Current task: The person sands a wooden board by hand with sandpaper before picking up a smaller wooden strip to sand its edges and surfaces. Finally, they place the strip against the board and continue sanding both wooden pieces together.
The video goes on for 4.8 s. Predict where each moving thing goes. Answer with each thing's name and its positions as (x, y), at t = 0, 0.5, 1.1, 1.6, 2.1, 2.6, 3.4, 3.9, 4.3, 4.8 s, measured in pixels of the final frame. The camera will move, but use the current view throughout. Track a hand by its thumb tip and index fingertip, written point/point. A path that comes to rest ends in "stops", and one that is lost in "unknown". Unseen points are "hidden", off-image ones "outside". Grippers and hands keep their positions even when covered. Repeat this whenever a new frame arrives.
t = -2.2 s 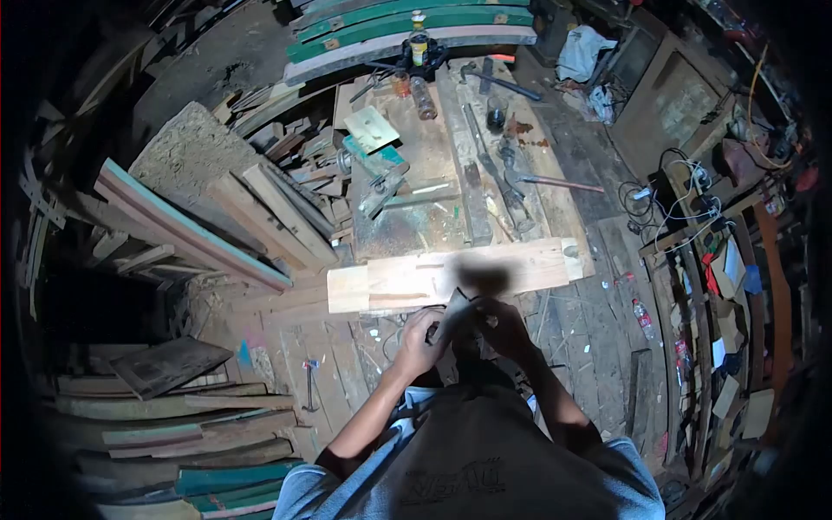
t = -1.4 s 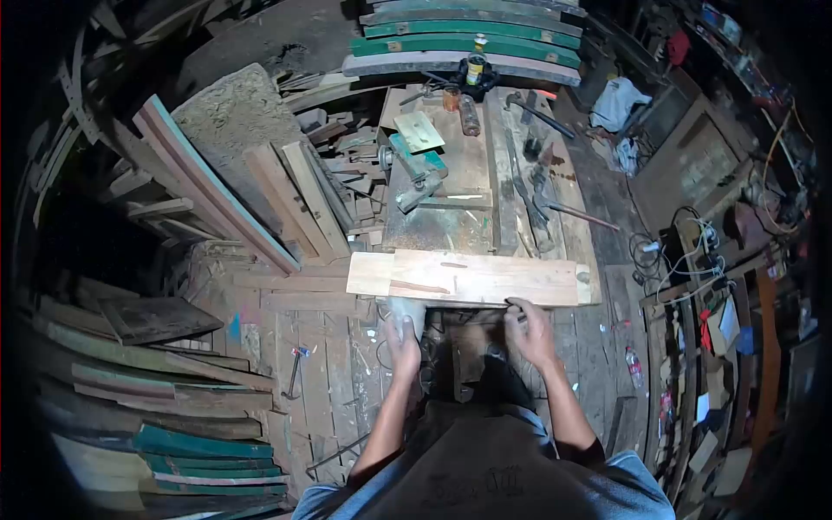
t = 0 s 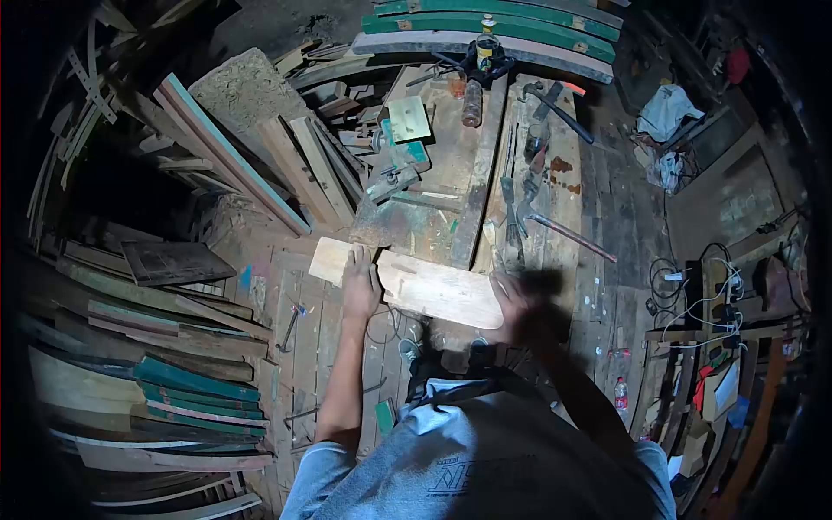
piece of sandpaper: (365, 259) (362, 258) (410, 275) (423, 277) (404, 266) (419, 272) (361, 266) (397, 277) (370, 265) (365, 262)
left hand: (381, 268)/(374, 250) (375, 272)/(366, 257) (412, 290)/(403, 266) (425, 294)/(421, 270) (406, 284)/(398, 260) (417, 290)/(417, 266) (373, 276)/(371, 268) (399, 300)/(402, 279) (369, 279)/(371, 264) (366, 276)/(373, 261)

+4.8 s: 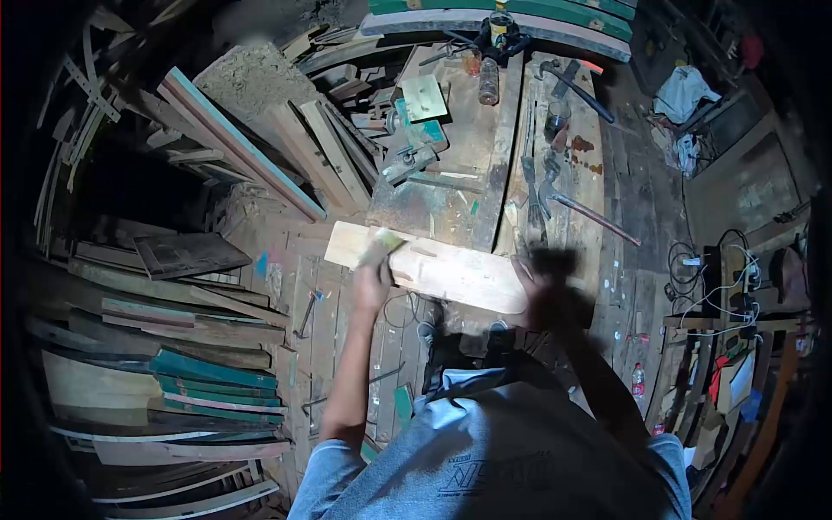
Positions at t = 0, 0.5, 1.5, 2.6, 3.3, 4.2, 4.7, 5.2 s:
piece of sandpaper: (383, 246) (364, 247) (396, 249) (418, 261) (452, 281) (479, 297) (490, 299) (488, 299)
left hand: (385, 260)/(391, 245) (366, 259)/(368, 243) (402, 272)/(403, 255) (417, 277)/(416, 257) (445, 303)/(448, 283) (464, 320)/(477, 299) (479, 320)/(489, 299) (473, 312)/(480, 295)

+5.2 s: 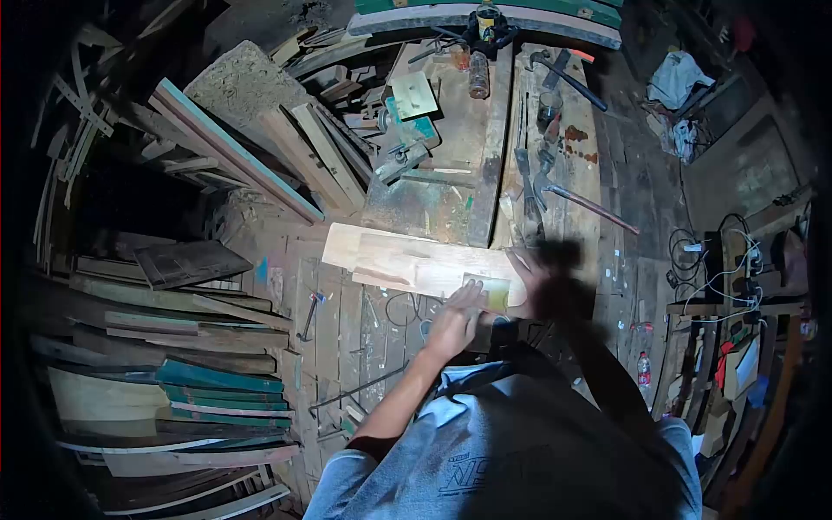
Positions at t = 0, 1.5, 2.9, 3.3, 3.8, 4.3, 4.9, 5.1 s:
piece of sandpaper: (486, 294) (484, 295) (399, 243) (373, 235) (367, 239) (371, 249) (419, 255) (421, 255)
left hand: (472, 308)/(478, 291) (473, 316)/(481, 296) (397, 261)/(395, 245) (371, 250)/(371, 236) (364, 251)/(367, 236) (371, 267)/(371, 253) (434, 278)/(413, 256) (421, 270)/(416, 246)
right hand: (505, 311)/(512, 251) (504, 313)/(513, 252) (506, 310)/(510, 251) (506, 309)/(510, 251) (508, 310)/(510, 256) (488, 323)/(470, 289) (487, 311)/(469, 276) (486, 310)/(469, 277)

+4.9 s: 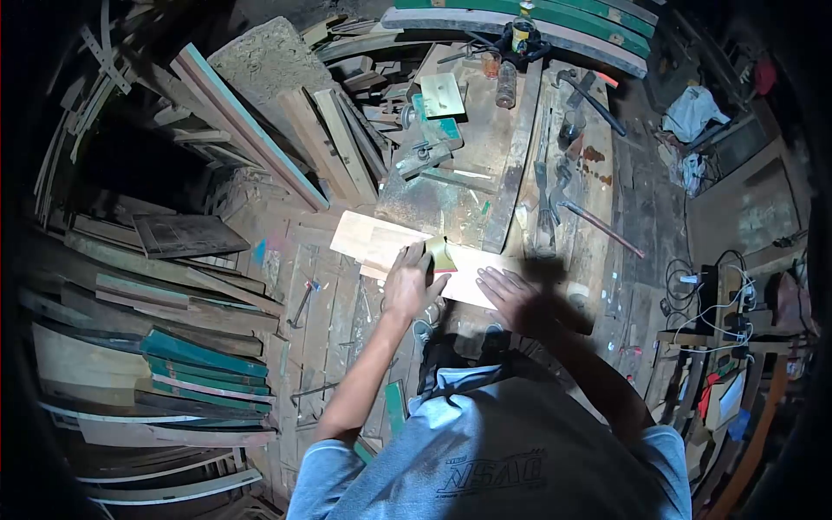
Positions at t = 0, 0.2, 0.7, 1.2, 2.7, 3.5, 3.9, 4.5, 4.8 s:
piece of sandpaper: (433, 253) (434, 253) (372, 249) (396, 244) (397, 245) (392, 239) (401, 246) (402, 244) (473, 287)
left hand: (445, 278)/(426, 253) (432, 269)/(430, 244) (374, 264)/(375, 246) (400, 262)/(399, 244) (396, 241)/(398, 245) (395, 251)/(397, 236) (408, 262)/(409, 248) (406, 262)/(406, 245) (473, 307)/(478, 291)
right hand: (493, 316)/(480, 280) (492, 315)/(480, 280) (491, 313)/(480, 280) (491, 315)/(480, 281) (493, 311)/(498, 265) stops

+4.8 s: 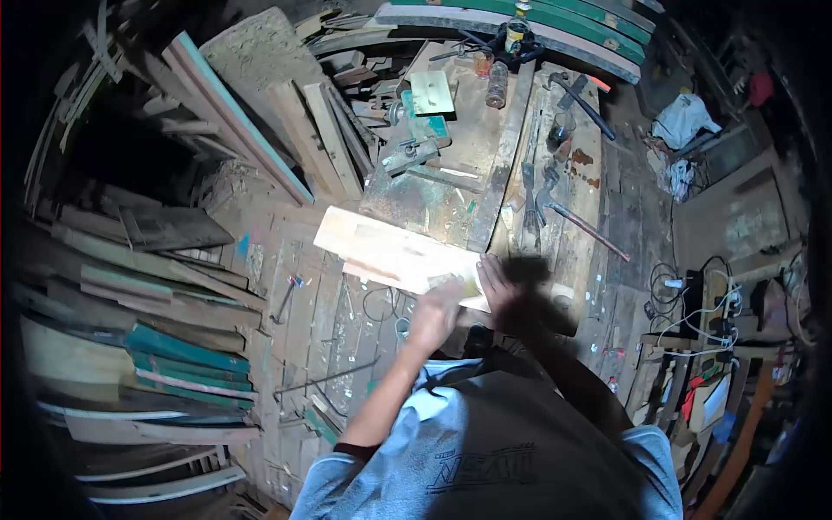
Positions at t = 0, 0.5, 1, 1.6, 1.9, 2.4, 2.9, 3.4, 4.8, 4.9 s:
piece of sandpaper: (456, 286) (453, 287) (440, 279) (387, 252) (457, 273) (449, 281) (432, 287) (440, 285) (428, 286) (440, 290)
left hand: (456, 306)/(461, 290) (446, 300)/(453, 282) (438, 295)/(446, 278) (399, 262)/(399, 246) (455, 288)/(461, 268) (446, 302)/(452, 281) (429, 312)/(434, 292) (433, 303)/(440, 284) (433, 303)/(435, 283) (435, 305)/(440, 289)

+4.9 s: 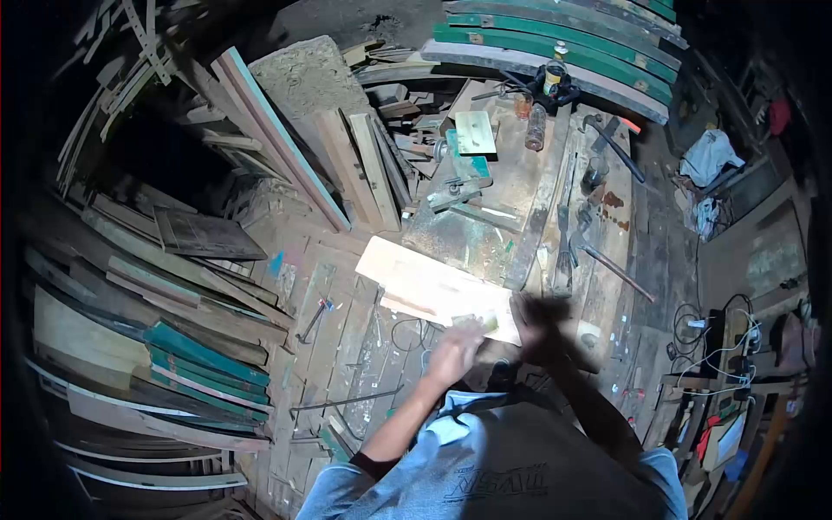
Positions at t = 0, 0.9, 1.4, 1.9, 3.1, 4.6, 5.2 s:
piece of sandpaper: (476, 324) (414, 277) (449, 298) (506, 317) (524, 321) (563, 323) (485, 325)
left hand: (470, 337)/(476, 323) (403, 274)/(415, 276) (431, 291)/(443, 299) (462, 324)/(459, 314) (453, 324)/(458, 274) (465, 335)/(474, 279) (464, 333)/(475, 280)
right hand: (506, 340)/(514, 300) (507, 343)/(517, 298) (504, 346)/(513, 302) (501, 321)/(505, 312) (508, 325)/(520, 309) (551, 332)/(559, 316) (477, 336)/(479, 315)

